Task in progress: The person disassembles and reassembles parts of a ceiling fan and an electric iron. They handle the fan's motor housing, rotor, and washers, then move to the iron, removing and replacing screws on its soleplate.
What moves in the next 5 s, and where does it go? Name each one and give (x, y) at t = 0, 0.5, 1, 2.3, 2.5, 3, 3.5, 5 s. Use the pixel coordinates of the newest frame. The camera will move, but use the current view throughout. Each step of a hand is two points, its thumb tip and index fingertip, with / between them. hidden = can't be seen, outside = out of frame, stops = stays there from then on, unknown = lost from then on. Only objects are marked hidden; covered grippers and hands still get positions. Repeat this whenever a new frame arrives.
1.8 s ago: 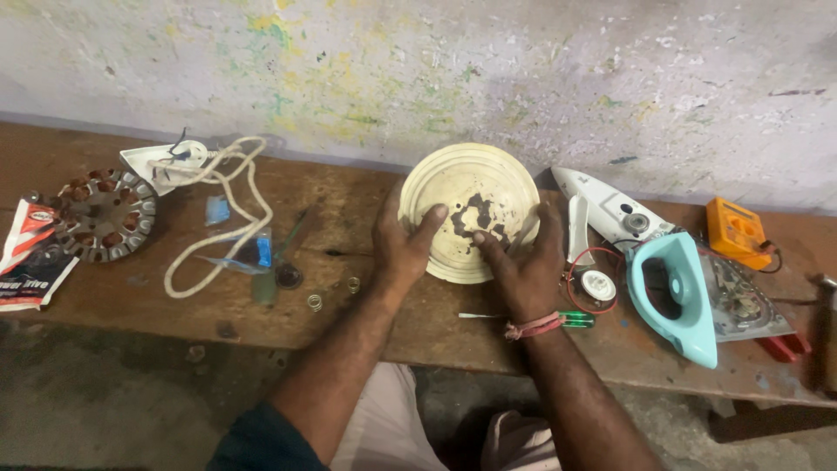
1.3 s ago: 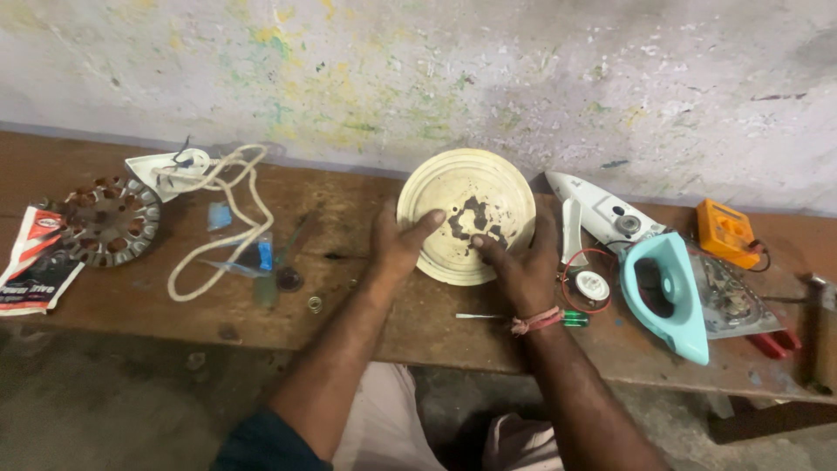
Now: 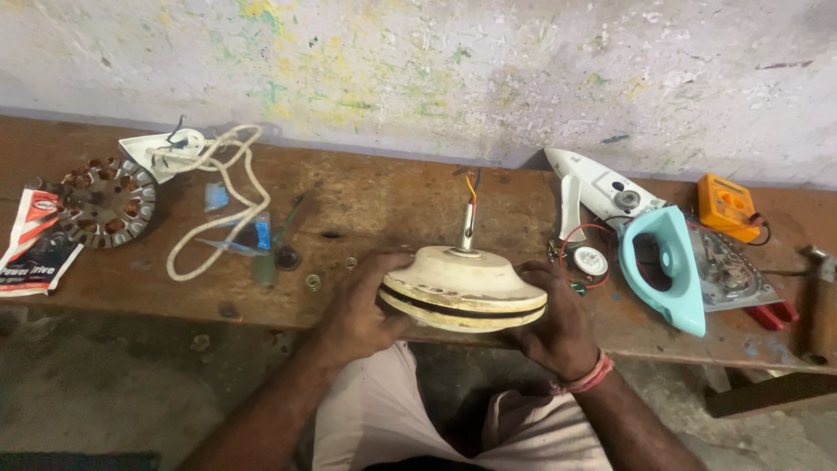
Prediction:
cream ceiling fan motor housing: (463, 290) (464, 223) (462, 193) (455, 213) (431, 214) (354, 185) (324, 170) (320, 168)
turquoise plastic iron handle: (663, 268) (663, 268) (663, 268) (663, 268) (663, 268) (663, 268) (663, 268) (675, 229)
green-handled screwdriver: (565, 288) (565, 288) (565, 288) (565, 288) (565, 288) (565, 288) (565, 288) (529, 286)
left hand: (414, 314)/(408, 259) (435, 258)/(406, 183) (435, 192)/(425, 166) (413, 253)/(399, 187) (391, 241)/(376, 182) (312, 204)/(304, 172) (273, 185)/(282, 168) (500, 288)/(506, 278)
right hand: (502, 321)/(524, 275) (502, 266)/(524, 199) (493, 205)/(501, 175) (492, 255)/(517, 202) (466, 245)/(485, 198) (409, 190)/(404, 171) (376, 180)/(366, 163) (684, 235)/(712, 240)

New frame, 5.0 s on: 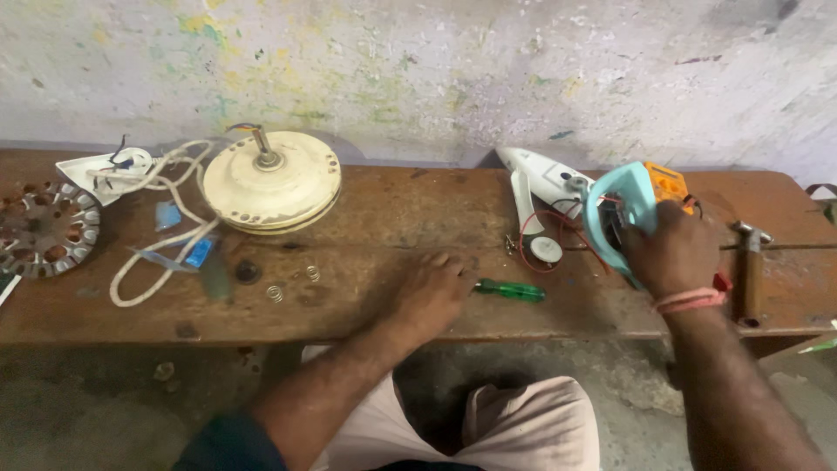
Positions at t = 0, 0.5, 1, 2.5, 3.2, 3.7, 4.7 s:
turquoise plastic iron handle: (620, 220) (477, 249) (360, 238) stops
green-handled screwdriver: (487, 287) (366, 239) (329, 237) (396, 202) (404, 217) stops
grey metal iron soleplate: (661, 251) (661, 251) (661, 251) (459, 266) (463, 276) stops
small dark sandpaper piece: hidden hidden hidden hidden hidden (200, 255) (518, 285)
left hand: (462, 290)/(468, 280) (343, 272)/(353, 238) (312, 285)/(323, 261) (419, 247)/(411, 239) (232, 259)/(220, 261) (191, 257)/(181, 249) (471, 287)/(467, 246)
right hand: (629, 225)/(653, 227) (484, 252)/(496, 208) (531, 217)/(553, 183) (448, 305)/(487, 247) (491, 278)/(504, 259) (499, 275)/(509, 259) (522, 285)/(515, 270)

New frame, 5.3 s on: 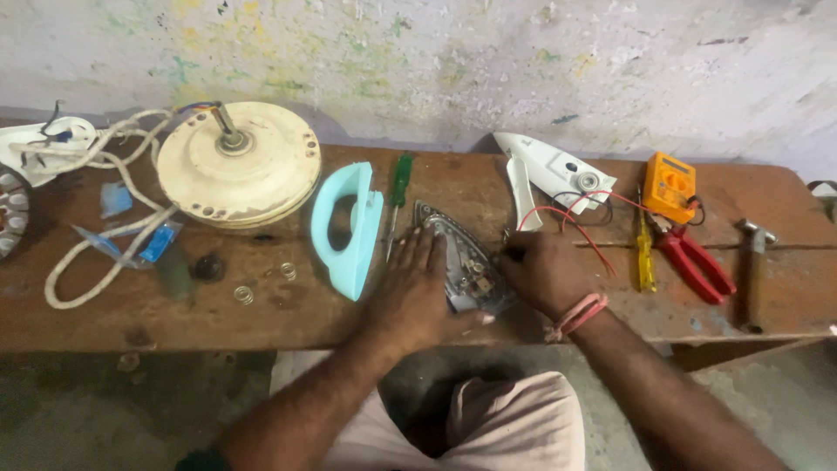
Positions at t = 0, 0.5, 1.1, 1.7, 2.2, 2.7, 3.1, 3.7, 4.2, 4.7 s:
small dark sandpaper piece: (501, 262) (469, 234) (487, 247) (487, 246) (488, 246) (484, 248) (491, 251) (485, 244) stops
right hand: (498, 261)/(507, 256) (467, 232)/(472, 230) (490, 248)/(493, 248) (487, 251)/(489, 244) (489, 252)/(490, 246) stops

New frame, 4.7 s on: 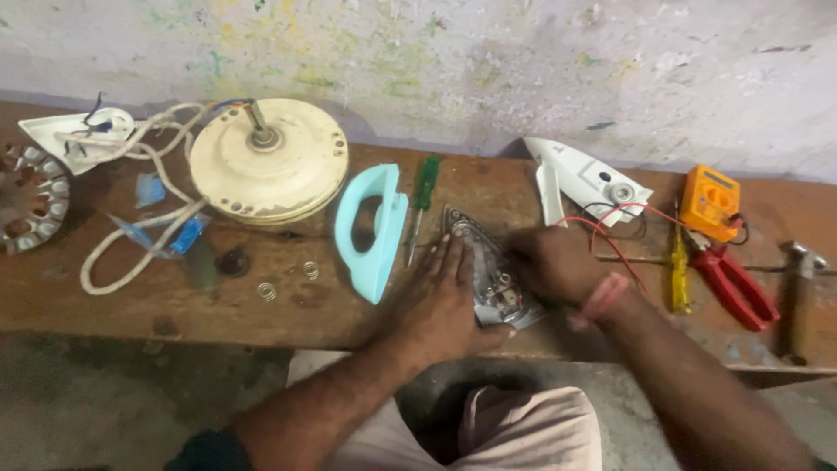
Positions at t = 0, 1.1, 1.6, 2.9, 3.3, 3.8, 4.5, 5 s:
small dark sandpaper piece: (507, 255) (486, 233) (489, 230) (524, 262) (503, 242) (495, 238) (507, 249) (527, 267)
right hand: (515, 262)/(513, 255) (489, 237)/(488, 232) (493, 233)/(485, 225) (521, 267)/(525, 259) (503, 249)/(507, 243) (494, 245)/(498, 240) (518, 256)/(503, 241) (530, 275)/(525, 266)

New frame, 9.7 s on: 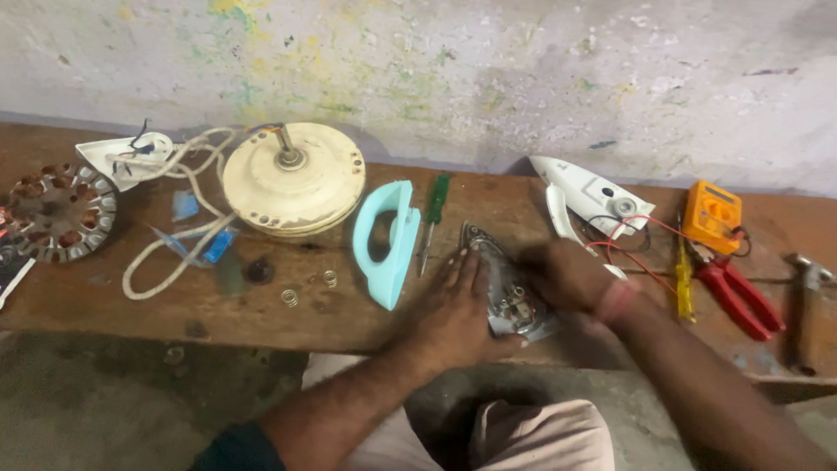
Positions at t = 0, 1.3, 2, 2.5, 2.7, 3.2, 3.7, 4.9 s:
grey metal iron soleplate: (505, 288) (503, 292) (514, 264) (555, 233) (552, 232) (499, 252) (480, 285) (494, 293)
small dark sandpaper piece: (522, 268) (546, 308) (566, 323) (577, 324) (577, 325) (587, 320) (576, 307) (525, 317)
left hand: (518, 342)/(481, 254) (480, 268)/(468, 236) (511, 219)/(509, 189) (543, 231)/(572, 188) (536, 235)/(564, 198) (508, 205)/(505, 152) (503, 241)/(506, 221) (497, 354)/(472, 268)
right hand: (525, 277)/(518, 267) (552, 320)/(551, 304) (572, 340)/(564, 320) (580, 336)/(574, 320) (581, 336)/(574, 320) (589, 330)/(581, 321) (578, 321)/(589, 296) (524, 301)/(529, 297)

